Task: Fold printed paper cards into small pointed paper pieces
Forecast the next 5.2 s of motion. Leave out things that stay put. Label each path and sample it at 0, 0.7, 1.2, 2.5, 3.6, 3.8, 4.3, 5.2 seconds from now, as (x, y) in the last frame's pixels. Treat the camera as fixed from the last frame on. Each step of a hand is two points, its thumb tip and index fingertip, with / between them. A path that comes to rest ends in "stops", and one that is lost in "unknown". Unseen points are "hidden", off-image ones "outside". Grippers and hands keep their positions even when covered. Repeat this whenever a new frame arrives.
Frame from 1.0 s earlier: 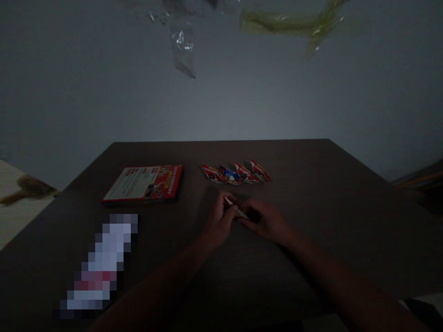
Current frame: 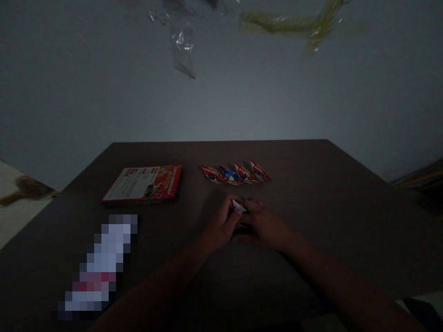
red and white folded printed paper: (239, 208) (243, 220) (244, 228) (235, 212) (238, 225) (240, 233) (242, 218) (237, 215)
left hand: (241, 209)/(244, 205) (245, 217)/(253, 207) (245, 214)/(256, 208) (245, 223)/(247, 206) (234, 241)/(249, 232) (235, 245)/(257, 249) (241, 219)/(250, 219) (243, 213)/(242, 212)
right hand: (236, 241)/(230, 221) (237, 253)/(230, 218) (256, 252)/(237, 222) (251, 224)/(247, 214) (248, 222)/(248, 220) (245, 225)/(243, 216) (252, 211)/(251, 207) (252, 210)/(248, 203)

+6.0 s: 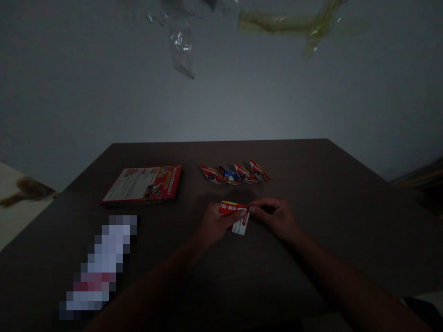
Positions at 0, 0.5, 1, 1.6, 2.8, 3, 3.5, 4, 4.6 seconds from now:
red and white folded printed paper: (236, 216) (236, 216) (237, 219) (238, 220) (242, 222) (241, 223) (239, 223) (237, 226) (244, 205)
left hand: (245, 213)/(242, 218) (244, 213)/(239, 220) (245, 213)/(237, 224) (247, 215)/(245, 218) (242, 208)/(248, 216) (240, 206)/(249, 212) (243, 209)/(243, 220) unknown
right hand: (250, 209)/(248, 211) (248, 211)/(245, 212) (248, 212)/(249, 219) (249, 213)/(255, 222) (250, 212)/(258, 222) (250, 212)/(258, 221) (250, 213)/(255, 222) (251, 213)/(253, 222) (257, 199)/(260, 206)

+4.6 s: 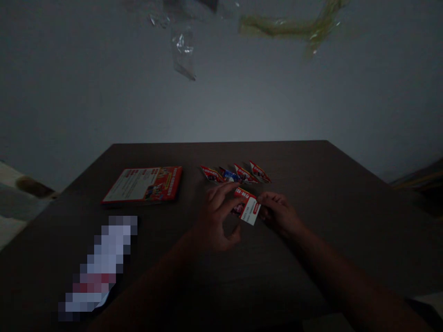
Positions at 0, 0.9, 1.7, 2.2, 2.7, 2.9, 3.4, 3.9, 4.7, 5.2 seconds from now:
red and white folded printed paper: (245, 206) (235, 208) (237, 213) (240, 216) (239, 216) (240, 217) (239, 216) (240, 213) (243, 201) (237, 205)
left hand: (239, 225)/(247, 201) (244, 210)/(243, 209) (246, 213)/(244, 211) (240, 206)/(243, 211) (232, 199)/(236, 206) (233, 198)/(235, 209) (231, 196)/(230, 208) (231, 196)/(234, 210) (243, 210)/(241, 225) (251, 216)/(249, 221)
right hand: (257, 199)/(260, 207) (249, 210)/(245, 210) (249, 211)/(246, 214) (250, 211)/(248, 216) (251, 210)/(247, 212) (250, 209)/(247, 212) (251, 208)/(248, 213) (251, 207)/(249, 211) (257, 198)/(254, 202) (251, 202)/(249, 206)

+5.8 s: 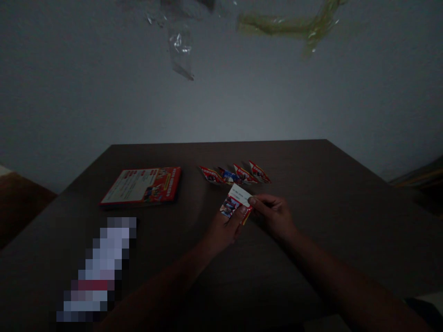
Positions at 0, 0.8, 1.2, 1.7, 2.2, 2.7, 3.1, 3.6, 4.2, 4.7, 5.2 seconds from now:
red and white folded printed paper: (237, 204) (238, 202) (240, 201) (240, 202) (239, 202) (239, 206) (238, 208) (237, 209) (233, 206) (239, 220) (237, 210)
left hand: (245, 208)/(244, 218) (244, 206)/(245, 216) (236, 202)/(233, 225) (230, 199)/(228, 220) (228, 197)/(229, 215) (230, 198)/(232, 215) (230, 197)/(233, 210) (230, 198)/(232, 207) (239, 207)/(238, 207) (242, 223)/(241, 224) (236, 218)/(239, 197)

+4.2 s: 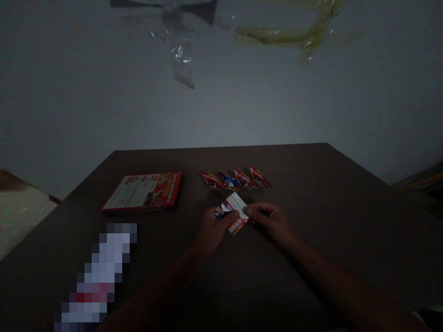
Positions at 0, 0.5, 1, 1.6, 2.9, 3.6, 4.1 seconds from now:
red and white folded printed paper: (233, 212) (239, 227) (238, 216) (242, 220) (235, 222) stops
left hand: (239, 213)/(239, 213) (243, 230)/(241, 231) (236, 225)/(239, 203) (241, 232)/(245, 229) (225, 224)/(220, 227) (225, 220)/(221, 224) (225, 220)/(220, 223)
right hand: (247, 210)/(244, 213) (248, 210)/(250, 214) (249, 208)/(252, 208) (251, 214)/(248, 215) (247, 225)/(242, 224) (246, 221)/(244, 223) (245, 216)/(246, 220)

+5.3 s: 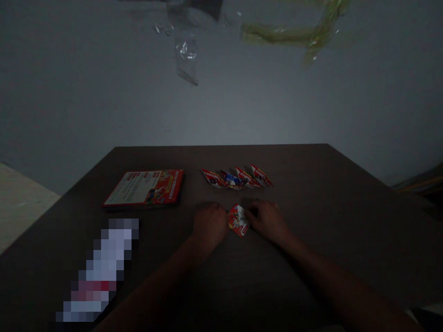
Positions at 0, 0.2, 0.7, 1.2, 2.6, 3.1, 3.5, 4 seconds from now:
left hand: (229, 214)/(223, 217) (229, 214)/(223, 218) (229, 215)/(222, 218) (228, 215)/(223, 217) (232, 215)/(238, 209) (236, 216)/(238, 208) (237, 216)/(238, 206) (230, 216)/(241, 211)

